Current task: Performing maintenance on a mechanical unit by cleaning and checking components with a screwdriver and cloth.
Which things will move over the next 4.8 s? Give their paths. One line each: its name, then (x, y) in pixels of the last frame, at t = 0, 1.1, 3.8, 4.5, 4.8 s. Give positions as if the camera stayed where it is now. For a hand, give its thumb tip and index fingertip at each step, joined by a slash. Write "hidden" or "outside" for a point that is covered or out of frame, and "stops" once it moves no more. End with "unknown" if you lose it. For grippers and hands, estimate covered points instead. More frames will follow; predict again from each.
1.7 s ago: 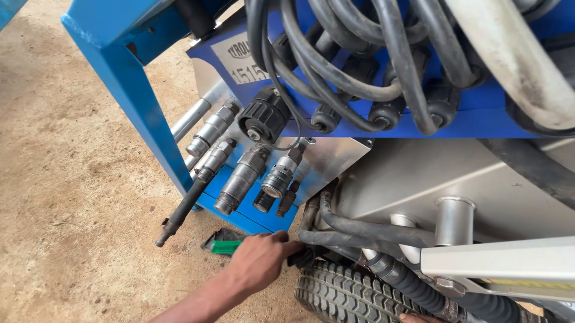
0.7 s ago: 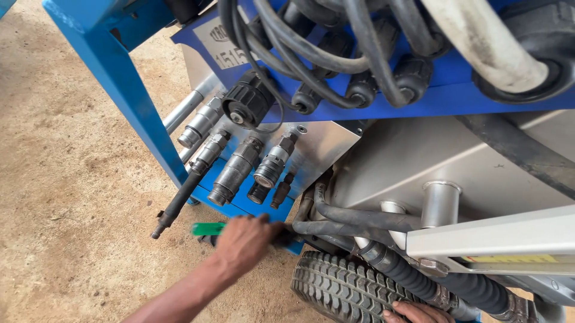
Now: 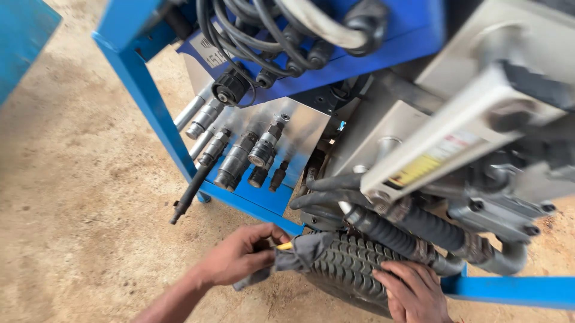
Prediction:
screwdriver with green handle and yellow shaft: (283, 246) (349, 319) hidden hidden hidden
dark grey cloth: (298, 255) outside (412, 317) (364, 309) (341, 295)
left hand: (273, 257)/(284, 254) outside outside outside outside/(321, 284)
right hand: (391, 289)/(380, 273) outside/(373, 303) unknown

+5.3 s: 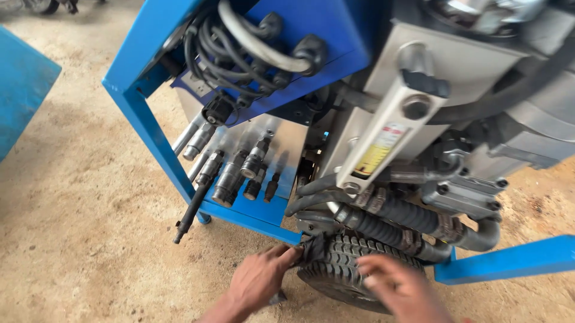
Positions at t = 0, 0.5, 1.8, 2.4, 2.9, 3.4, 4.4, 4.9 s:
screwdriver with green handle and yellow shaft: hidden (262, 231) (271, 237) (273, 238) hidden hidden hidden hidden
dark grey cloth: (310, 251) (280, 270) hidden hidden (290, 263) hidden hidden hidden
left hand: (285, 262)/(301, 251) (307, 232)/(322, 226) (307, 236)/(319, 220) (311, 229)/(321, 222) (310, 236)/(331, 226) (310, 233)/(332, 218) (313, 238)/(332, 223) (329, 230)/(337, 223)
right hand: (366, 283)/(356, 263) (372, 286)/(371, 270) (367, 281)/(366, 268) (366, 279)/(364, 267) (368, 284)/(366, 269) (368, 280)/(366, 268) (375, 282)/(373, 261) (374, 277)/(374, 258)

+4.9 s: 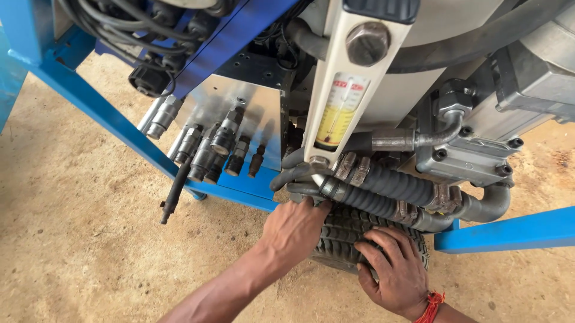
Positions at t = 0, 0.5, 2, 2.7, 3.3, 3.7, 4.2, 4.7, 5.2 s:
screwdriver with green handle and yellow shaft: hidden hidden (312, 211) hidden hidden hidden hidden (326, 217) (343, 209)
left hand: (308, 213)/(319, 204) (300, 217)/(308, 213) (306, 223)/(313, 200) (307, 213)/(316, 213) (311, 224)/(313, 224) (313, 221)/(318, 218) (319, 216)/(326, 209) (326, 227)/(328, 213) (330, 228)/(335, 219)

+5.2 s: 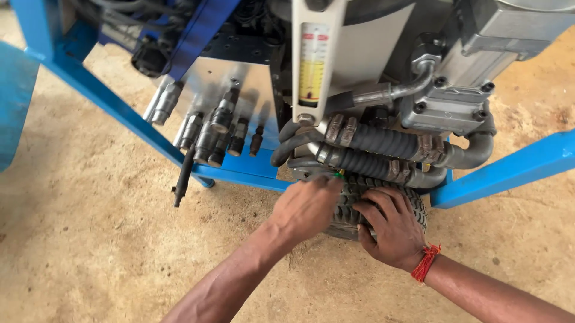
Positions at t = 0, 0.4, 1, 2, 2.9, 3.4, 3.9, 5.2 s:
screwdriver with green handle and yellow shaft: (339, 174) (337, 178) (311, 208) (315, 201) (323, 190) (325, 189) (336, 180) (339, 175)
left hand: (329, 192)/(333, 184) (315, 201)/(326, 188) (298, 232)/(304, 213) (304, 223)/(308, 205) (310, 210)/(317, 195) (311, 209)/(318, 193) (318, 195)/(326, 182) (316, 195)/(328, 186)

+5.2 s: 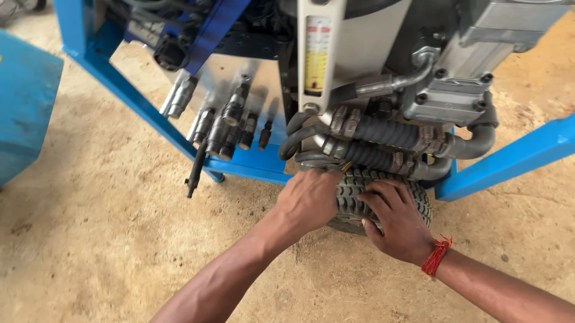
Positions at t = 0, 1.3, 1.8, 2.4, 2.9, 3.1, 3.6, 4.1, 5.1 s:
screwdriver with green handle and yellow shaft: (345, 168) (342, 173) (347, 167) (341, 175) (323, 183) (315, 186) (294, 194) (365, 254) (384, 260)
dark grey cloth: (304, 177) (304, 177) (304, 177) (304, 177) (304, 177) (304, 177) (304, 177) (304, 177) (282, 205)
left hand: (321, 187)/(334, 178) (324, 200)/(334, 177) (335, 191)/(339, 186) (326, 182)/(330, 181) (326, 186)/(330, 179) (326, 180)/(324, 186) (278, 211)/(281, 196) (328, 282)/(338, 268) (297, 186)/(303, 188)
right hand: (366, 219)/(363, 195) (370, 224)/(362, 200) (365, 221)/(360, 198) (369, 225)/(361, 201) (368, 222)/(361, 199) (369, 224)/(362, 199) (365, 228)/(358, 201) (352, 272)/(343, 263) (364, 280)/(356, 281)

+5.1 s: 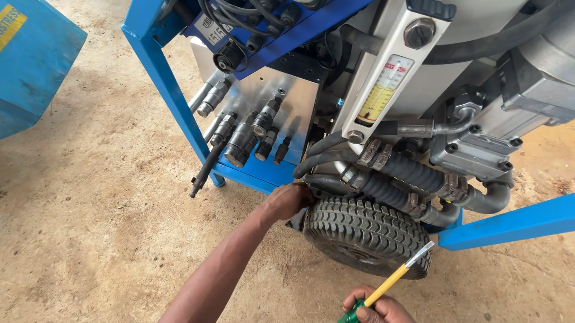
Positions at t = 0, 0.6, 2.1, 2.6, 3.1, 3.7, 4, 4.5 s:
screwdriver with green handle and yellow shaft: (382, 289) (375, 285) hidden hidden (357, 315) outside outside outside
dark grey cloth: (298, 215) (244, 183) (334, 290) (304, 289) (303, 290) (411, 281) (441, 286) (436, 288)
left hand: (309, 201)/(313, 204) (203, 185)/(214, 178) (292, 296)/(293, 300) (311, 295)/(319, 299) (295, 275)/(305, 264) (463, 282)/(454, 266) (502, 312)/(491, 285) (470, 321)/(483, 310)
right hand: (361, 305)/(349, 305) (348, 311)/(342, 312) unknown

